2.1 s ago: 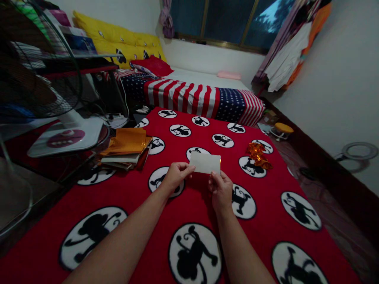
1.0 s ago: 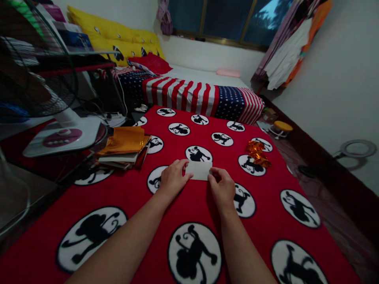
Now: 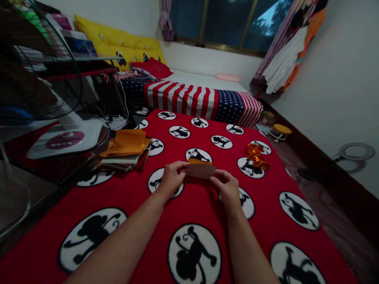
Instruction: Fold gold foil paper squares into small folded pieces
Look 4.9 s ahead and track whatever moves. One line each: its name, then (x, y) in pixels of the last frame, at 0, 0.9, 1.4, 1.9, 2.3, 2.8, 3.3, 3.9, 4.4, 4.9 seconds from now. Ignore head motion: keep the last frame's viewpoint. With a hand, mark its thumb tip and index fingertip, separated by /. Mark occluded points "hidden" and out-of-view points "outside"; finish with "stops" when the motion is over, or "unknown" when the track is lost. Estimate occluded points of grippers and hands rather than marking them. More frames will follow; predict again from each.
left hand: (188, 169)/(191, 167) (190, 184)/(193, 182) (190, 181)/(191, 183) (188, 178)/(186, 181) (187, 175)/(186, 179) stops
right hand: (211, 177)/(212, 173) (211, 184)/(205, 182) (210, 183)/(207, 185) (209, 181)/(211, 185) stops

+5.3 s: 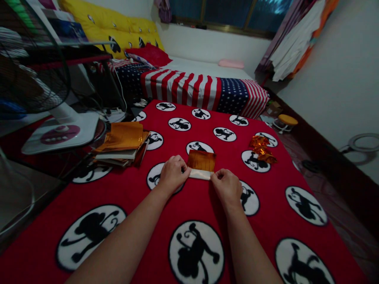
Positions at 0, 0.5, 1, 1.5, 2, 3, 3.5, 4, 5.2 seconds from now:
left hand: (188, 168)/(185, 172) (189, 167)/(185, 172) (188, 168)/(186, 168) (190, 170)/(195, 175) (196, 172)/(195, 174) (192, 172)/(195, 173) (194, 173)/(195, 173) (190, 173)/(194, 173) (195, 171)/(194, 173)
right hand: (215, 174)/(215, 179) (217, 173)/(216, 178) (215, 174)/(216, 178) (215, 174)/(210, 172) (202, 171)/(211, 172) (199, 172)/(211, 172) (201, 174)/(211, 172) (212, 177)/(211, 173) (206, 171)/(212, 173)

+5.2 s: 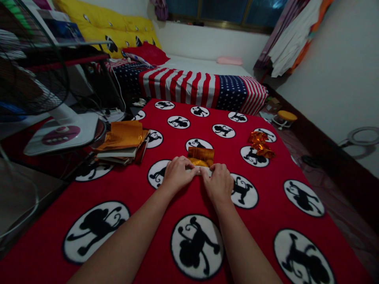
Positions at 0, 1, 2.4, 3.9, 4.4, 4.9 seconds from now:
left hand: (194, 168)/(194, 170) (186, 167)/(193, 170) (190, 168)/(192, 168) (192, 158)/(189, 155) (197, 162)/(192, 161) (191, 167)/(188, 169)
right hand: (205, 168)/(212, 169) (213, 169)/(211, 170) (209, 168)/(217, 157) (213, 159)/(209, 158) (205, 166)/(204, 165) (210, 171)/(209, 170)

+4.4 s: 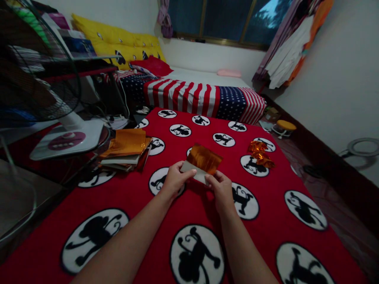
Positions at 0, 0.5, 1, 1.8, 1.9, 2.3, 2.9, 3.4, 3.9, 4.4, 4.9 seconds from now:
gold foil paper square with white backing: (202, 164) (202, 172) stops
left hand: (198, 170)/(193, 169) (192, 175)/(189, 177) (194, 178)/(193, 177) (195, 189)/(202, 175) (194, 194)/(200, 177) (195, 199)/(198, 180) (194, 198)/(197, 180) (194, 198)/(197, 180) (194, 198)/(197, 180) (194, 198)/(201, 185) (194, 199)/(201, 185)
right hand: (206, 175)/(205, 174) (210, 180)/(210, 178) (209, 179)/(207, 180) (192, 197)/(198, 176) (192, 197)/(197, 176) (204, 200)/(219, 180) (199, 204)/(215, 182) (194, 209)/(208, 183) (184, 211)/(199, 183) unknown

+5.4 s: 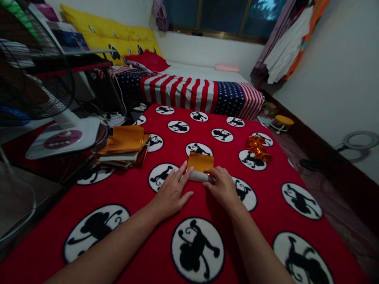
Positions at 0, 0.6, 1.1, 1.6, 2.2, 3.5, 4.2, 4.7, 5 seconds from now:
gold foil paper square with white backing: (201, 167) (205, 174) (233, 154) (199, 174) (193, 171) (191, 191) stops
left hand: (191, 191)/(194, 168) (186, 178)/(177, 155) (185, 178)/(184, 162) (183, 180)/(193, 165) (176, 176)/(187, 168) (188, 179)/(187, 182) (186, 176)/(180, 165) stops
right hand: (206, 181)/(205, 174) (220, 168)/(217, 171) (233, 163)/(235, 159) (192, 181)/(195, 171) (197, 180)/(198, 171) (209, 172)/(210, 173) stops

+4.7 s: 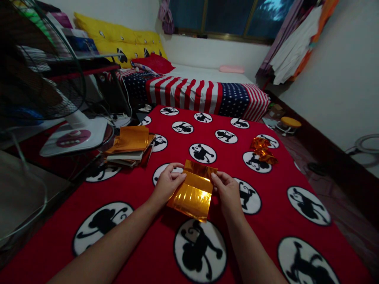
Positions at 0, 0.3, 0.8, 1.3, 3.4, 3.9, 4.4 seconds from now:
left hand: (188, 175)/(183, 168) (188, 174)/(183, 168) (189, 178)/(187, 173) stops
right hand: (211, 173)/(211, 175) (212, 173)/(211, 176) (212, 174)/(217, 174) (203, 180)/(205, 176) unknown

